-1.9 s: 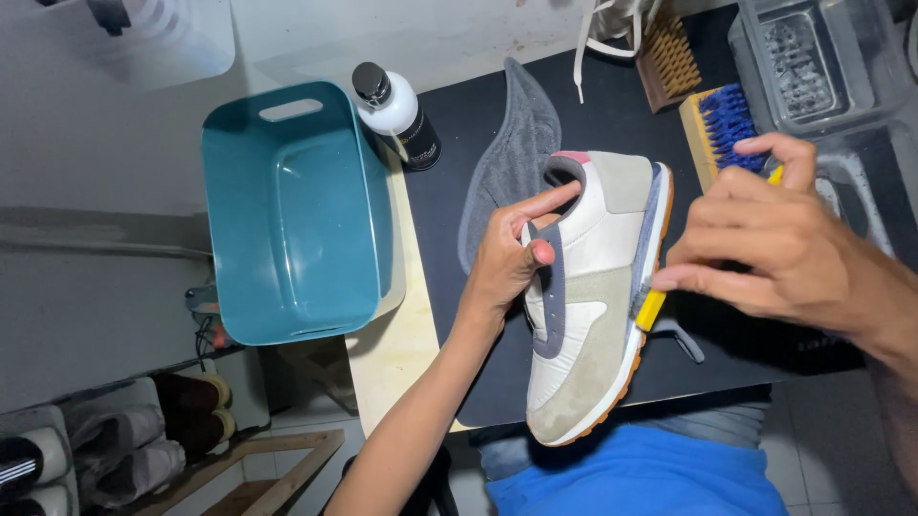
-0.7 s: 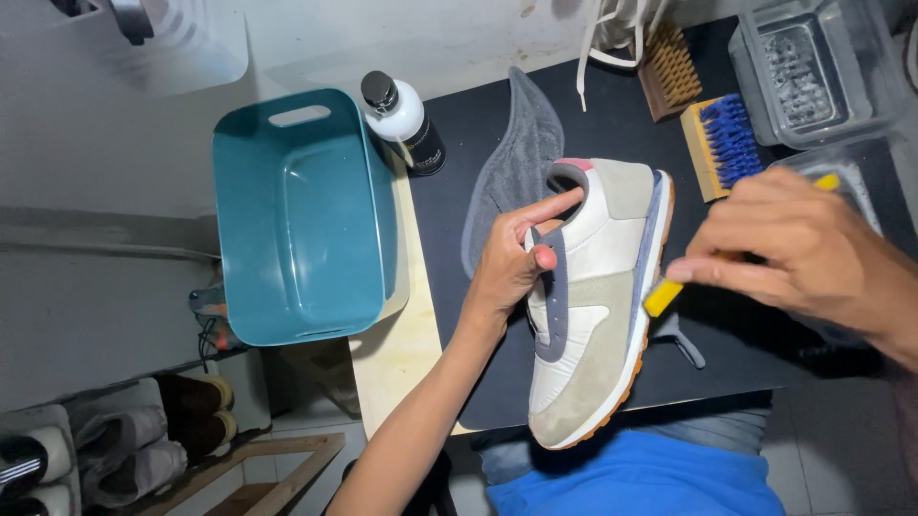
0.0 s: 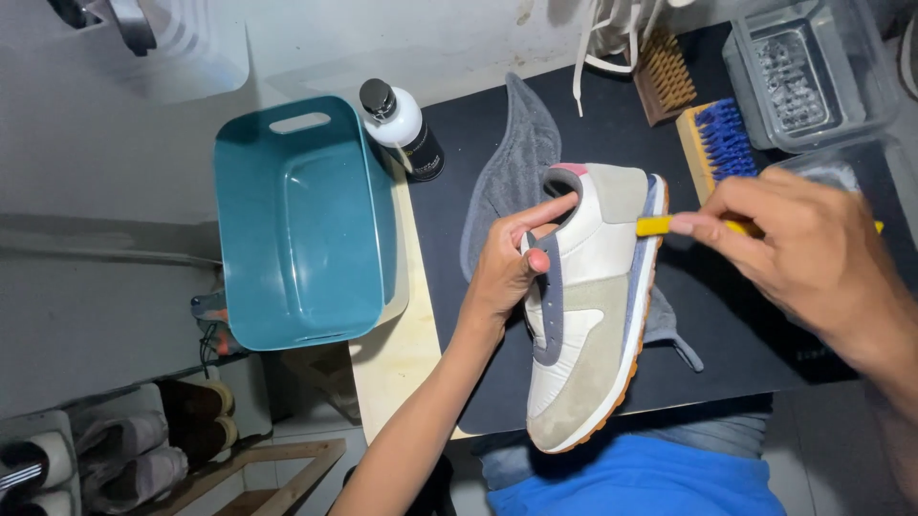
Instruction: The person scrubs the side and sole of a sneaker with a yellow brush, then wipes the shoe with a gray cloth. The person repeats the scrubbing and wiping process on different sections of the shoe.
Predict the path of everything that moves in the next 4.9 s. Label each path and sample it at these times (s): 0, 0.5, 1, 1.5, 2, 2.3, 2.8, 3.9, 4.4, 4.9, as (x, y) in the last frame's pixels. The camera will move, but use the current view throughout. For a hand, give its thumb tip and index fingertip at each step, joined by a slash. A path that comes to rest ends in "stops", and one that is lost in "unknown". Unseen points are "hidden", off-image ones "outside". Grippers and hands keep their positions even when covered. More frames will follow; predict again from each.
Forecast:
yellow-handled brush: (744, 226) (745, 256) (751, 249) (761, 228) (762, 224) (761, 232) (760, 198) (766, 261) (747, 286) (725, 360)
right hand: (683, 226)/(713, 226) (677, 260)/(707, 261) (682, 248)/(714, 250) (692, 220)/(735, 229) (692, 215)/(728, 220) (689, 232)/(717, 235) (689, 183)/(723, 200) (696, 249)/(728, 260) (678, 282)/(717, 286) (659, 368)/(717, 367)

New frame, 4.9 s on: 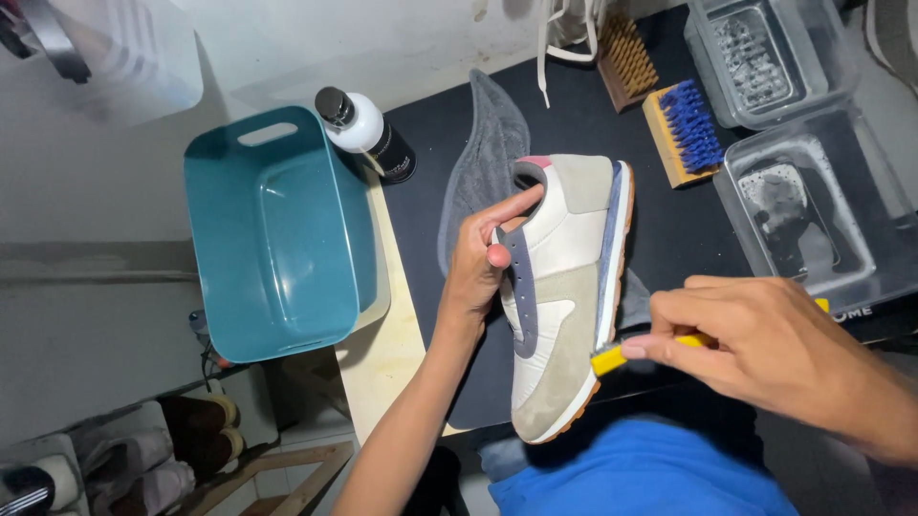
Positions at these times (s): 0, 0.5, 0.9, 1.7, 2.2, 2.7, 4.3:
yellow-handled brush: (699, 340) (691, 357) (657, 336) (655, 364) (649, 353) hidden (865, 208)
right hand: (635, 353)/(692, 348) (628, 374)/(672, 364) (591, 374)/(641, 367) (581, 381)/(641, 388) (580, 394)/(633, 375) unknown

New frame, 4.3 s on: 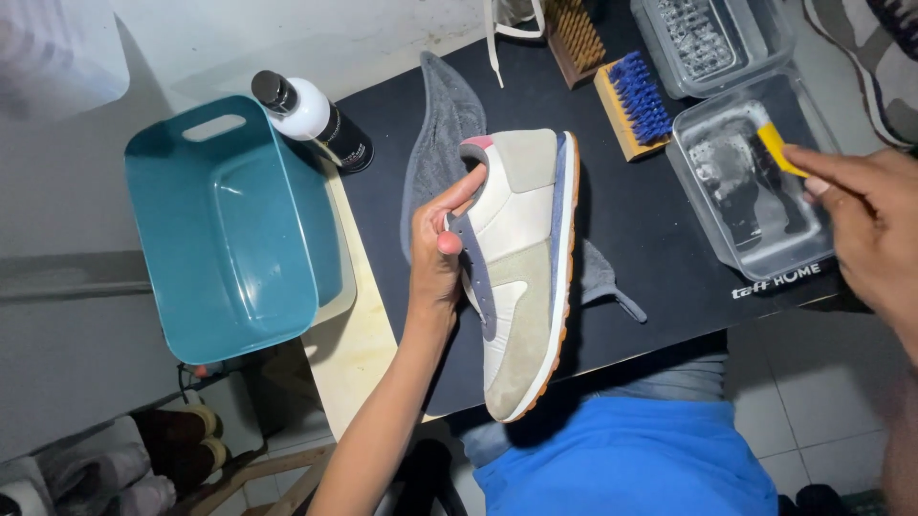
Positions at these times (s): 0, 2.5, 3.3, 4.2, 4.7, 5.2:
white and beige sneaker: (519, 265) (532, 216) (534, 209) stops
yellow-handled brush: (803, 173) (813, 204) (582, 317) (674, 228) (611, 267) (605, 258)
left hand: (447, 247)/(493, 162) (485, 162)/(502, 107) (526, 171)/(501, 106) (530, 171)/(510, 105) stops
right hand: (823, 172)/(817, 117) (815, 211)/(806, 194) (526, 346)/(579, 350) (697, 238)/(675, 229) (601, 292)/(609, 269) (561, 303)/(584, 299)

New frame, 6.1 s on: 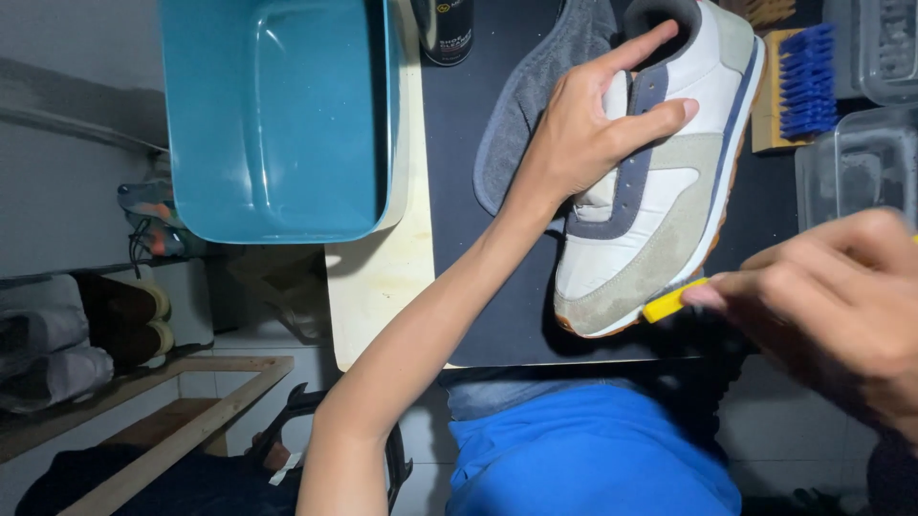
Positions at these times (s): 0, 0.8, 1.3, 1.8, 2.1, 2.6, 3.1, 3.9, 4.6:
yellow-handled brush: (760, 281) (723, 310) (702, 319) (705, 309) (785, 245) (805, 232) (826, 192) (812, 154) (802, 163)
right hand: (694, 291)/(714, 283) (666, 308)/(701, 341) (599, 325)/(659, 366) (601, 320)/(673, 354) (710, 277)/(729, 253) (729, 277)/(752, 241) (744, 238)/(765, 224) (744, 199)/(760, 201) (741, 217)/(740, 227)

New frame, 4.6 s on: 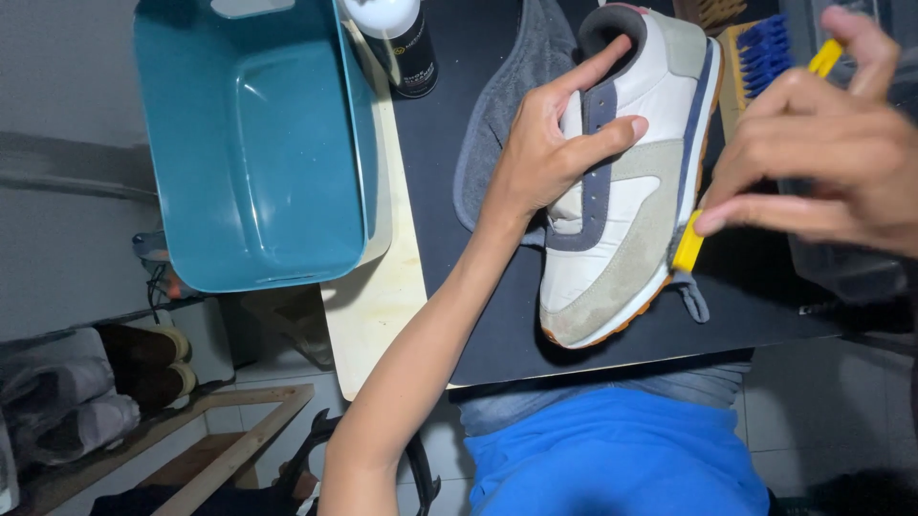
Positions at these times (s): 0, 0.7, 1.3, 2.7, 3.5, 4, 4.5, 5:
yellow-handled brush: (752, 155) (732, 209) (763, 236) (767, 239) (699, 281) (757, 165) (753, 129) (739, 159)
right hand: (701, 213)/(703, 222) (680, 275)/(686, 264) (691, 284)/(699, 247) (674, 287)/(700, 262) (609, 322)/(690, 313) (713, 228)/(708, 217) (706, 167)/(715, 161) (698, 220)/(695, 203)

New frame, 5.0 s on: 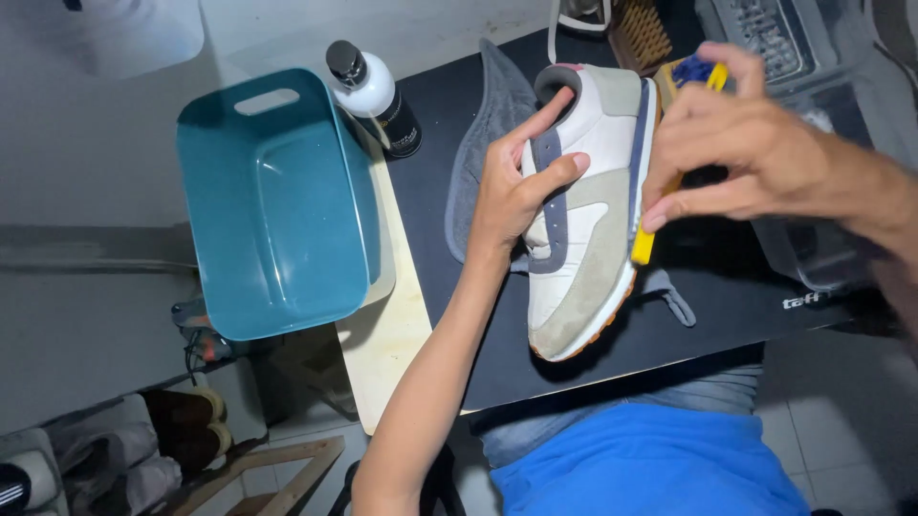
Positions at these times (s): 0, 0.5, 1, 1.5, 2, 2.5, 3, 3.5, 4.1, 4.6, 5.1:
white and beige sneaker: (591, 205) (592, 208) (591, 209) (593, 209) (595, 210) (597, 210) (604, 214) (616, 218) (564, 236) (541, 250) (538, 250)
yellow-handled brush: (677, 171) (675, 191) (697, 130) (683, 155) (671, 192) (685, 151) (732, 114) (824, 222) (698, 219) (720, 204) (713, 204)
left hand: (584, 158)/(571, 93) (585, 160)/(572, 92) (584, 161)/(570, 94) (586, 161)/(566, 94) (590, 161)/(572, 92) (596, 164)/(574, 95) (604, 163)/(582, 100) (600, 163)/(576, 171) (530, 227)/(495, 231) (512, 242)/(476, 250) (509, 240)/(476, 248)
right hand: (654, 227)/(649, 213) (652, 252)/(642, 228) (663, 176)/(667, 157) (661, 208)/(648, 185) (655, 247)/(655, 240) (661, 199)/(654, 185) (685, 147)/(707, 136) (812, 230)/(790, 196) (711, 245)/(712, 189) (711, 208)/(698, 204) (637, 291)/(630, 280)

